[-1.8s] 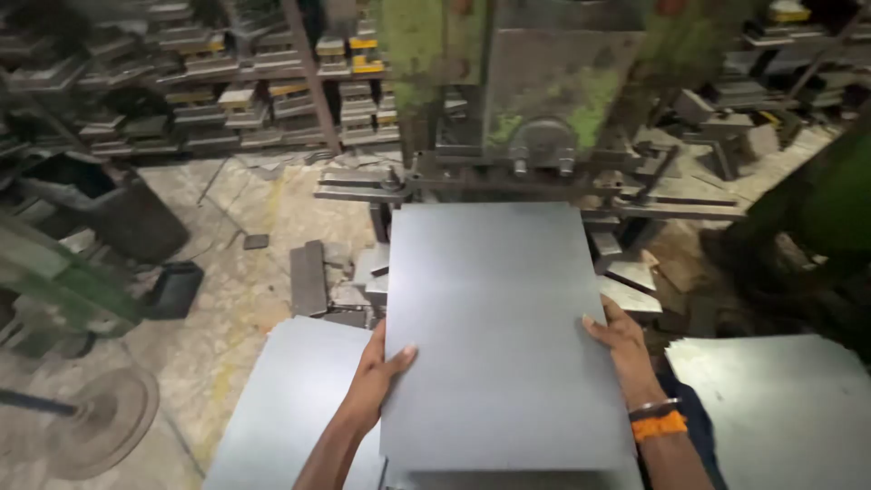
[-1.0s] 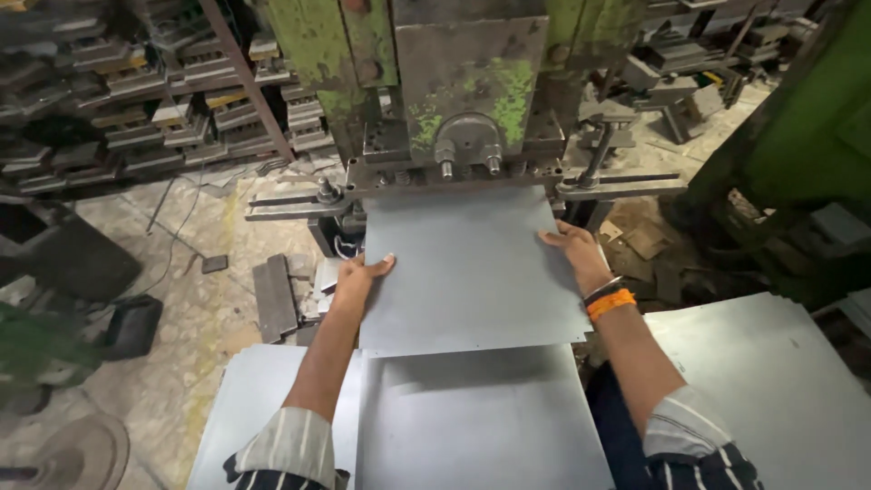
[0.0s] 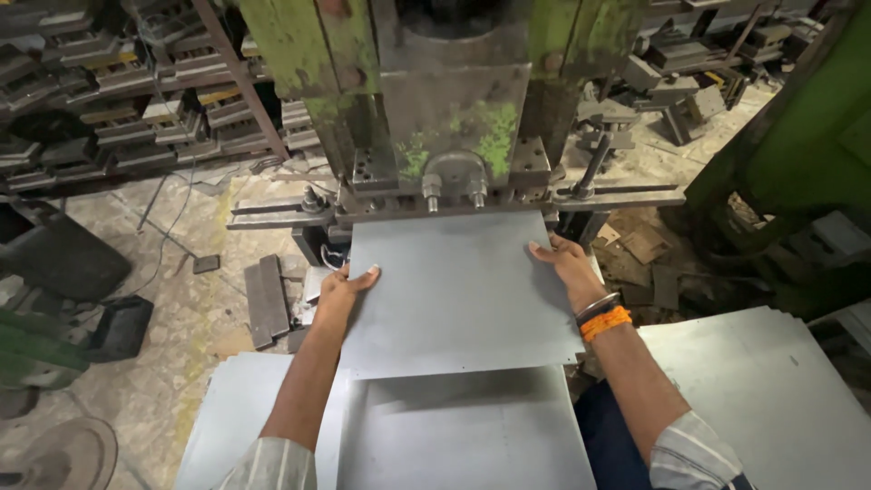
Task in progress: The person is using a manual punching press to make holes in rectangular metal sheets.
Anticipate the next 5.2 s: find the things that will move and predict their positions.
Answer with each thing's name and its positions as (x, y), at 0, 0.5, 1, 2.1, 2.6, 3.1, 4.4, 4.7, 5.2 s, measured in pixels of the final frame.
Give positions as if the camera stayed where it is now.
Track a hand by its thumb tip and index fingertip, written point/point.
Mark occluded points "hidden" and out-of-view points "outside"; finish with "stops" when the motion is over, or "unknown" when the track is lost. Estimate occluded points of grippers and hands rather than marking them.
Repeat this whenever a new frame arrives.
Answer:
gray rectangular metal sheet: (455, 286) (467, 323) (466, 396) (472, 379) (609, 405) (786, 431) (733, 379) stops
stack of gray metal sheets: (463, 436) (463, 436) (474, 416) (479, 383) (630, 406) (794, 439) hidden hidden hidden
gray rectangular metal sheet: (252, 425) (252, 425) (252, 425) (252, 425) (252, 425) (252, 425) (252, 425) (266, 467) (184, 487)
left hand: (379, 273)/(370, 267) (395, 338)/(371, 305) (388, 423)/(352, 364) (395, 357)/(377, 372) (501, 397)/(482, 384) (677, 402)/(624, 380) (274, 377)/(269, 371) (223, 437)/(164, 451) (69, 473)/outside
right hand: (536, 248)/(541, 240) (544, 302)/(553, 276) (547, 380)/(565, 340) (553, 346)/(560, 349) (720, 389)/(700, 410) (804, 400)/(848, 372) (321, 396)/(324, 388) (315, 432)/(313, 424) (298, 439)/(304, 425)

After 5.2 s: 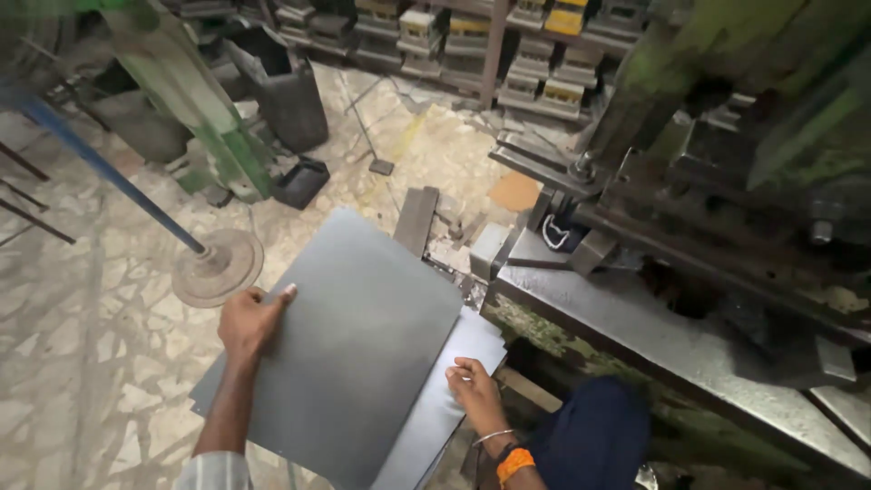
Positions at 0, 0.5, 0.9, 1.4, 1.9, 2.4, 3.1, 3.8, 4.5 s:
gray rectangular metal sheet: (343, 351) (572, 376) (757, 388) (736, 326) (739, 327) (730, 340) (678, 483) (689, 451) (674, 387)
gray rectangular metal sheet: (438, 395) (438, 395) (438, 395) (438, 395) (438, 395) (438, 395) (438, 395) (438, 395) (420, 370)
left hand: (289, 290)/(272, 314) (457, 356)/(455, 319) (643, 359)/(631, 306) (644, 274)/(631, 256) (641, 273)/(628, 260) (640, 278)/(627, 264) (584, 420)/(558, 381) (600, 393)/(596, 368) (396, 343)/(363, 315)
right hand: (451, 374)/(454, 363) (688, 412)/(698, 374) outside (858, 350)/(859, 336) (850, 347)/(848, 339) (843, 348)/(842, 346) outside outside/(772, 479) (479, 392)/(467, 371)

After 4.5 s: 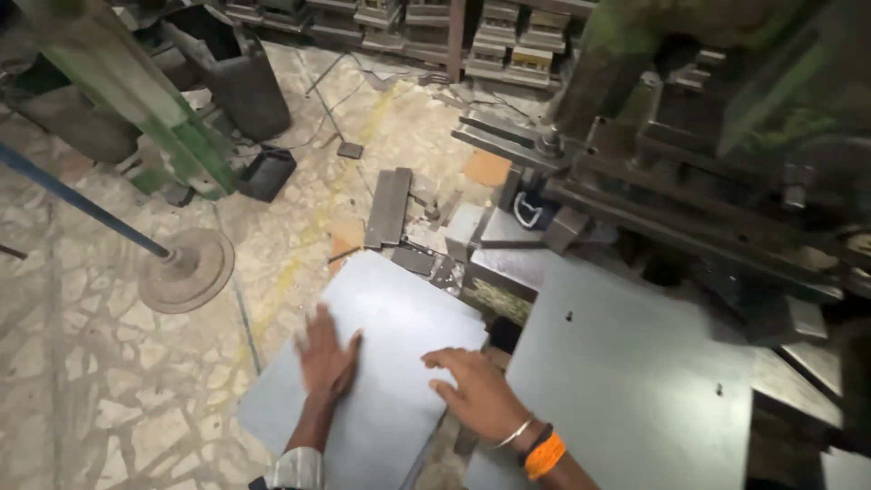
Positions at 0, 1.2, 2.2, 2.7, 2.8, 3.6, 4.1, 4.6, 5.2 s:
gray rectangular metal sheet: (374, 367) (363, 358) (357, 343) (367, 345) (372, 349) (414, 340) (677, 363) (688, 291) (682, 292)
left hand: (360, 334)/(324, 307) (341, 307)/(304, 322) (325, 286)/(287, 296) (373, 278)/(331, 243) (353, 300)/(307, 287) (319, 260)/(321, 282) (564, 323)/(543, 275) (579, 234)/(564, 225) (581, 233)/(565, 225)
right hand: (437, 385)/(425, 364) (431, 381)/(423, 370) (439, 379)/(432, 368) (443, 372)/(436, 367) (440, 367)/(432, 366) (487, 383)/(491, 351) (777, 411)/(769, 383) (788, 311)/(802, 319) (771, 300)/(781, 310)

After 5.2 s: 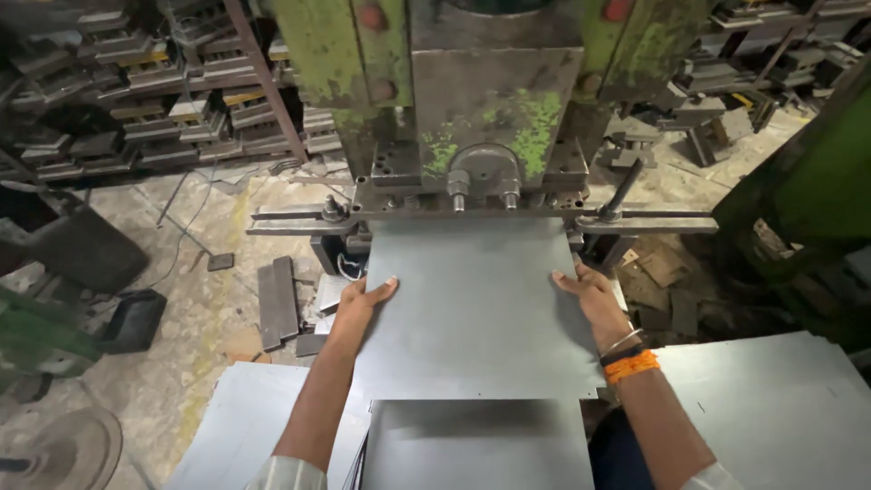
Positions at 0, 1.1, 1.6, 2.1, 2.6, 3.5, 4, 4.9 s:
gray rectangular metal sheet: (474, 302) (406, 461) (438, 438) stops
gray rectangular metal sheet: (256, 429) (256, 429) (256, 482) (184, 484) (389, 388) (474, 298) (468, 300) (463, 332)
left hand: (395, 283)/(387, 279) (379, 420)/(360, 376) (244, 430)/(178, 429) (83, 435)/(73, 471) (252, 378)/(271, 375) (399, 281)/(392, 276) (396, 281)/(390, 281) (393, 338)/(366, 310)
right hand: (548, 275)/(560, 279) (554, 418)/(577, 392) (317, 439)/(309, 411) (299, 451)/(289, 430) (483, 370)/(482, 338) (552, 266)/(557, 258) (538, 267)/(544, 265) (551, 318)/(563, 288)

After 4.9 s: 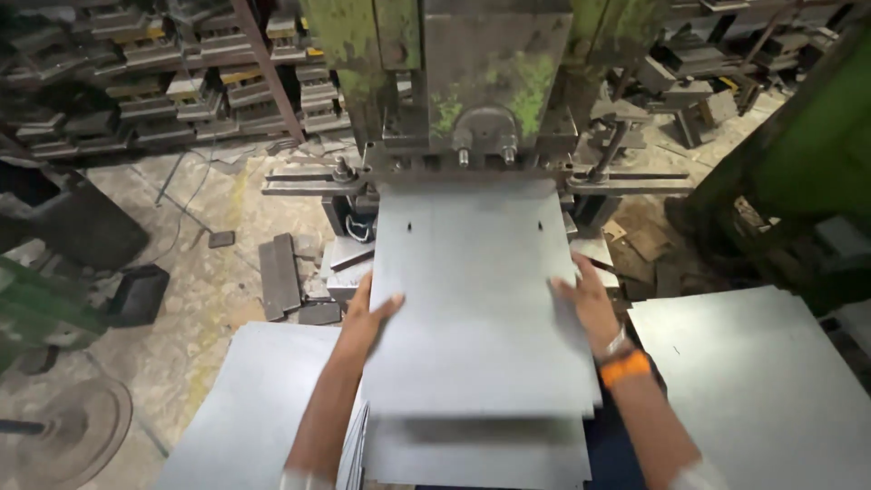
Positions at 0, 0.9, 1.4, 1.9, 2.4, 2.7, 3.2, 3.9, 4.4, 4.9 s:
gray rectangular metal sheet: (474, 293) (469, 432) (469, 432) (469, 432) (469, 432) (469, 432) (469, 432) (469, 432) (469, 432) hidden
gray rectangular metal sheet: (259, 406) (262, 432) (224, 435) (371, 360) (476, 308) (485, 271) (481, 266) (476, 275) (472, 274) (476, 357)
left hand: (409, 294)/(381, 271) (264, 362)/(217, 362) (156, 378)/(146, 404) (249, 335)/(257, 335) (403, 321)/(394, 300) (422, 270)/(408, 261) (415, 251)/(405, 246) (404, 250)/(397, 251) (406, 252)/(398, 247) (388, 362)/(388, 348)
right hand: (555, 284)/(566, 257) (296, 392)/(286, 372) (307, 399)/(328, 357) (447, 337)/(458, 314) (560, 294)/(565, 284) (565, 243)/(565, 246) (537, 234)/(547, 237) (545, 236)/(548, 238) (544, 241)/(547, 234) (555, 341)/(557, 327)

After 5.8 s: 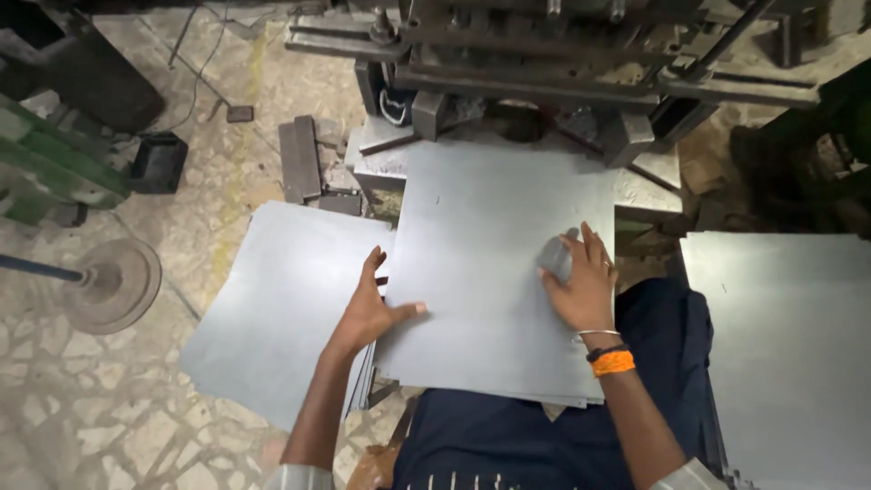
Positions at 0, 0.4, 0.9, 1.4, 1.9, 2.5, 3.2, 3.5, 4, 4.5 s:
gray rectangular metal sheet: (288, 306) (288, 306) (288, 306) (211, 273) (258, 234) (547, 167) (571, 107) (570, 109) (556, 106) (535, 115)
left hand: (426, 312)/(376, 251) (407, 372)/(371, 276) (306, 240)/(277, 228) (175, 237)/(155, 261) (157, 223)/(180, 260) (427, 175)/(414, 149) (439, 106)/(439, 95) (450, 105)/(439, 91) (436, 105)/(428, 97) (436, 106)/(426, 95)
right hand: (541, 275)/(561, 240) (495, 260)/(507, 225) (338, 281)/(327, 262) (309, 263)/(299, 251) (409, 259)/(420, 249) (629, 181)/(616, 171) (629, 97)/(621, 106) (627, 99)/(628, 101) (613, 101)/(615, 106) (611, 104)/(608, 104)

